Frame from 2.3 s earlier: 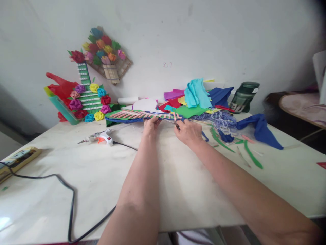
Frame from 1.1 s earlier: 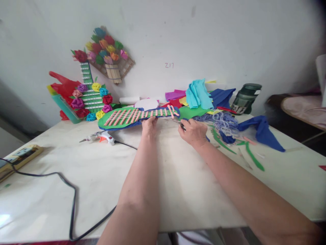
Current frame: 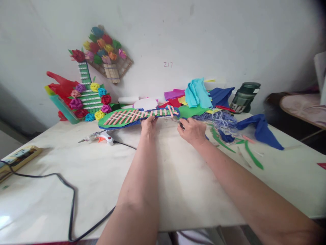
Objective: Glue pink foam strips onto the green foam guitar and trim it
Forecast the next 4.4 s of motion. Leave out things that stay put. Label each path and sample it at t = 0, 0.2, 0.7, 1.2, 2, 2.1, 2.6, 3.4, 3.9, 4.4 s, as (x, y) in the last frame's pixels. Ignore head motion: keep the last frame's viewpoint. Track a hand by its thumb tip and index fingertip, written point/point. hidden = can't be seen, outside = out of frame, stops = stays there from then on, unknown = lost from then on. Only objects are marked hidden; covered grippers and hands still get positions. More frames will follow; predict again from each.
left hand: (154, 116)/(146, 109) (154, 116)/(145, 108) (155, 117)/(149, 111) (155, 118)/(151, 115) (155, 118)/(152, 116) (155, 118)/(152, 116) (156, 118)/(152, 115) (156, 119)/(153, 115) stops

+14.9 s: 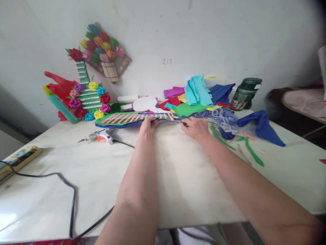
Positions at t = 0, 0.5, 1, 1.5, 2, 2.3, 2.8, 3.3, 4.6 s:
green and blue foam guitar with pink strips: (134, 118) (134, 119) (137, 119) (137, 119) (137, 118) (137, 117) (137, 115) (138, 116) (150, 115)
small black-handled scissors: (179, 122) (185, 123) (178, 123) (178, 122) (177, 122) (176, 122) (178, 122) (177, 122) (191, 111)
left hand: (154, 119)/(151, 115) (154, 119)/(151, 115) (156, 119)/(153, 116) (157, 119)/(153, 116) (157, 120)/(155, 115) (158, 120)/(154, 115) (157, 120)/(156, 113) (158, 119)/(155, 114) (164, 120)/(162, 113)
right hand: (183, 124)/(183, 122) (187, 124)/(186, 121) (180, 125)/(180, 122) (181, 124)/(181, 121) (180, 124)/(180, 122) (179, 125)/(178, 122) (181, 124)/(180, 121) (179, 124)/(180, 122) (187, 112)/(190, 113)

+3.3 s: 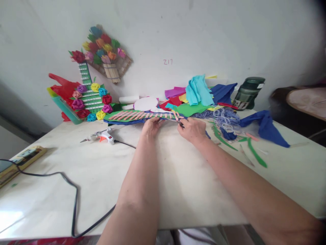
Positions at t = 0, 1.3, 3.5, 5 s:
green and blue foam guitar with pink strips: (139, 116) (151, 116) (158, 119) (155, 120)
small black-handled scissors: (178, 122) (192, 111) hidden (169, 126)
left hand: (159, 119)/(156, 114) (165, 120)/(163, 113) (143, 121)/(145, 120) (143, 125)/(147, 121)
right hand: (180, 124)/(181, 122) (188, 112)/(191, 114) unknown

